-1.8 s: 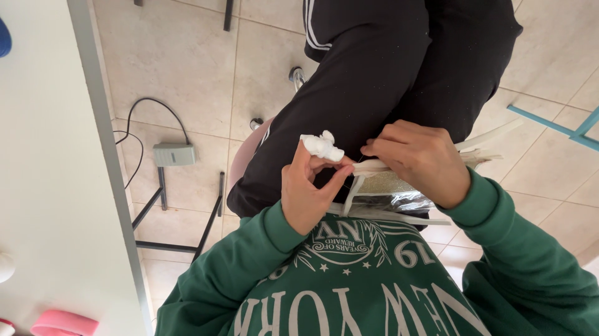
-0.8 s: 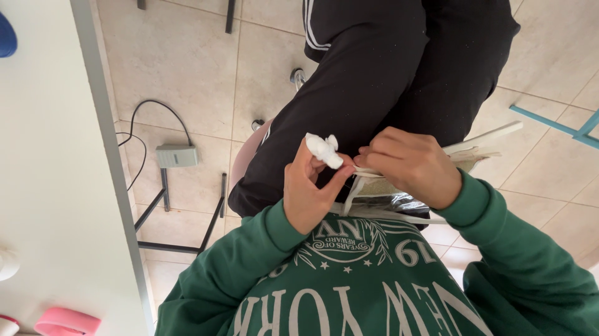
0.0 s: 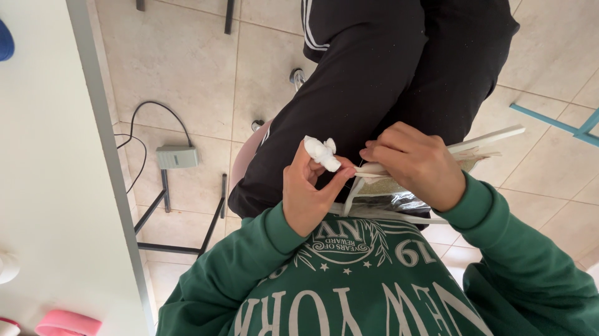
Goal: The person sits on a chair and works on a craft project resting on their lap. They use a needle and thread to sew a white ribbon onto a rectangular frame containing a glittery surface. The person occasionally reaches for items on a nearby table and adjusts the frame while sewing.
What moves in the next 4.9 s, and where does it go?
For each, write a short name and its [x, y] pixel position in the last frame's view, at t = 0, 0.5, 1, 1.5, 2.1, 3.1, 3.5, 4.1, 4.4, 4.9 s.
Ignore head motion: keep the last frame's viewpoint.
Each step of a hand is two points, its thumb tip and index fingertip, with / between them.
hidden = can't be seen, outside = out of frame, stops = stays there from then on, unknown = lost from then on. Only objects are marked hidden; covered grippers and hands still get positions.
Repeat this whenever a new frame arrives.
glittery rectangular frame with white edging: [401, 189] [398, 195] [398, 192] [415, 177] [416, 181] [403, 193] stops
long white ribbon: [455, 148] [449, 150] [455, 149] [441, 153] [444, 146] [455, 146] stops
left hand: [358, 170]/[332, 169] [359, 171]/[335, 170] [359, 172]/[332, 170] [357, 169]/[327, 171] [352, 177]/[340, 174] [356, 178]/[349, 167] [360, 171]/[333, 173] [366, 163]/[346, 157] [369, 164]/[351, 159] [370, 165]/[356, 157]
right hand: [370, 144]/[376, 159] [368, 152]/[368, 164] [371, 161]/[364, 158] [366, 212]/[357, 215] [416, 235]/[416, 228] [381, 179]/[379, 173] [379, 166]/[382, 173] stops

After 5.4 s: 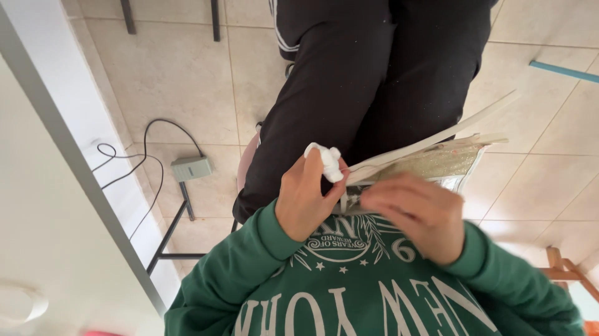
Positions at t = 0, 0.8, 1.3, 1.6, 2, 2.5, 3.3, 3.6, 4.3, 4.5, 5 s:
glittery rectangular frame with white edging: [414, 171] [435, 170] [437, 171] [439, 171] [433, 170] [424, 164] [422, 164] [421, 165] [423, 165] [408, 191] [412, 188]
long white ribbon: [435, 139] [446, 135] [446, 134] [448, 132] [444, 131] [447, 118] [446, 112] [445, 113] [443, 126] [451, 135] [479, 139]
sewing needle with thread: hidden [348, 173] [354, 174] [358, 175] hidden hidden hidden hidden hidden [357, 165] [371, 156]
left hand: [350, 170]/[331, 176] [350, 176]/[335, 171] [349, 175]/[333, 167] [358, 174]/[337, 191] [362, 174]/[347, 197] [365, 178]/[349, 202] [342, 203]/[361, 183] [346, 200]/[362, 193] [330, 193]/[360, 183] [352, 189]/[345, 188] [356, 182]/[350, 182]
right hand: [372, 204]/[367, 203] [373, 189]/[369, 178] [372, 190]/[371, 181] [368, 179]/[367, 180] [361, 184]/[363, 181] [364, 195]/[367, 191] [362, 200]/[367, 194] [359, 200]/[367, 194] [369, 200]/[379, 194] [398, 179]/[395, 167] [378, 147]/[376, 142]

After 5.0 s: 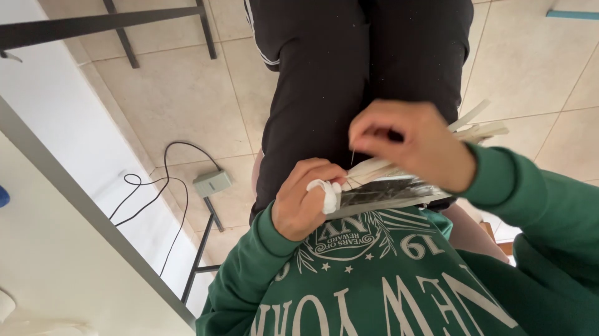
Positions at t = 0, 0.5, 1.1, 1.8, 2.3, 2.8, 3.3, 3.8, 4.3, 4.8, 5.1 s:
glittery rectangular frame with white edging: [398, 184] [399, 176] [389, 187] [381, 190] [380, 194] [342, 185] [341, 182] [362, 193] [369, 191] stops
long white ribbon: [459, 123] [403, 149] [443, 120] [448, 133] [443, 141] [441, 152] [436, 150] [430, 146] stops
sewing needle with thread: [353, 157] [386, 96] hidden hidden hidden [338, 185] [338, 179] hidden hidden hidden hidden
left hand: [342, 185]/[333, 188] [335, 186]/[322, 191] [331, 183]/[324, 183] [339, 172]/[324, 162] [343, 196]/[340, 189] [338, 233]/[327, 241] [339, 229]/[324, 239] [332, 205]/[333, 198] [334, 197]/[335, 185] [336, 192]/[336, 186] [338, 189]/[335, 185]
right hand: [358, 146]/[355, 142] [405, 92]/[398, 94] [362, 168]/[364, 162] [362, 167]/[363, 163] [365, 171]/[357, 162] [368, 194]/[350, 184] [367, 191]/[350, 184] [364, 185]/[348, 179] [367, 182]/[348, 175] stops

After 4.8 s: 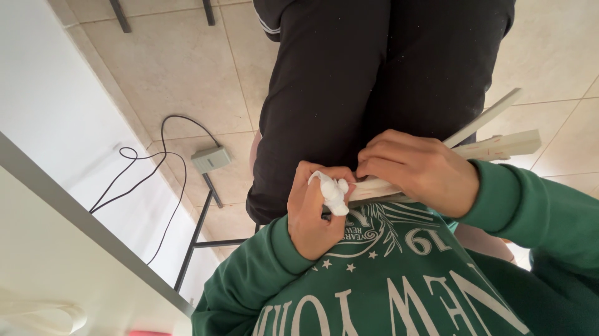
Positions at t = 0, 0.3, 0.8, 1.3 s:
glittery rectangular frame with white edging: [384, 191] [386, 193] [390, 193] [396, 191]
left hand: [346, 189]/[348, 183] [349, 186]/[347, 182] [355, 177]/[345, 195] [354, 184]/[352, 181]
right hand: [381, 175]/[363, 170] [379, 178]/[363, 170] [371, 161]/[369, 173] [382, 169]/[367, 163]

